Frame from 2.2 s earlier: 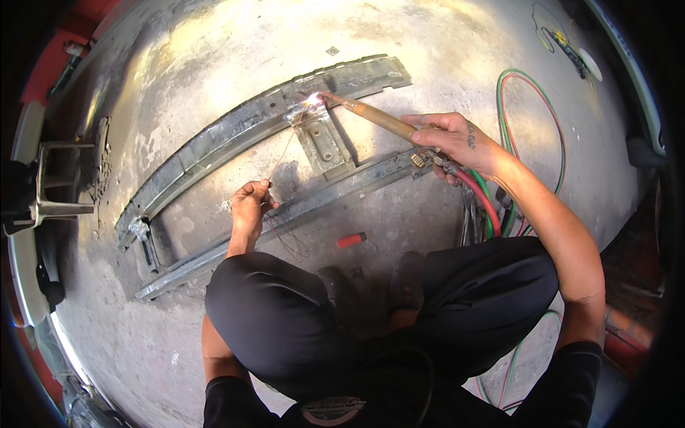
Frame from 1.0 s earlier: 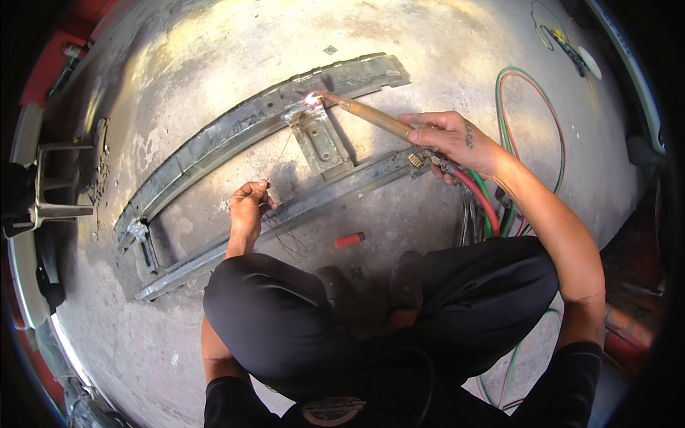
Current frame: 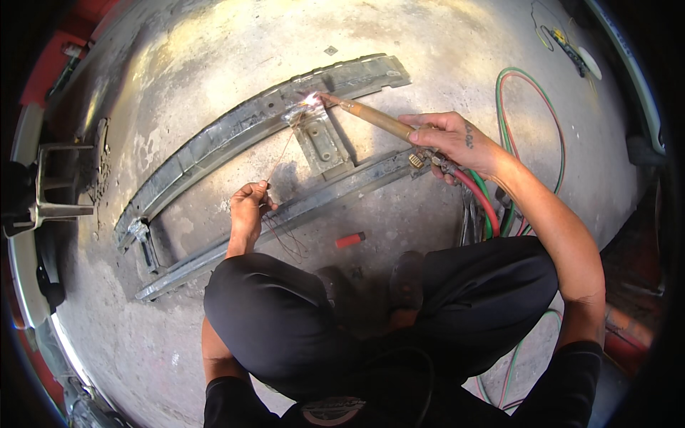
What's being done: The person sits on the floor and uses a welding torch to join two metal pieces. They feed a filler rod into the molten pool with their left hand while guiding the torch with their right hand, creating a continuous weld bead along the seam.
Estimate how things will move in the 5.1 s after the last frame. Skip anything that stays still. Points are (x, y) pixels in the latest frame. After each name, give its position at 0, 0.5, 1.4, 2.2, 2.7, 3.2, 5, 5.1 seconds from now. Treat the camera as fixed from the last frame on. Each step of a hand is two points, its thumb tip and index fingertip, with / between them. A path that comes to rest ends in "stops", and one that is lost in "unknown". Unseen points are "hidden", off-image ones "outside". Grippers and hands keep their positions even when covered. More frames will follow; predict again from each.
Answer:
brass gas welding torch: (395, 127) (395, 127) (395, 128) (394, 128) (393, 121) (387, 87) (408, 115) (406, 110)
thin bent filler wire: (269, 181) (268, 181) (268, 180) (268, 180) (244, 175) (166, 127) (190, 129) (194, 137)
left hand: (262, 181)/(268, 188) (263, 181)/(268, 188) (263, 180)/(267, 188) (263, 179)/(268, 188) (236, 180)/(243, 180) (163, 105)/(171, 111) (188, 127)/(200, 126) (195, 129)/(206, 131)
right hand: (413, 138)/(403, 125) (414, 137)/(402, 126) (413, 137)/(402, 124) (413, 138)/(401, 125) (411, 135)/(398, 121) (395, 109)/(386, 84) (422, 130)/(407, 112) (425, 125)/(415, 110)

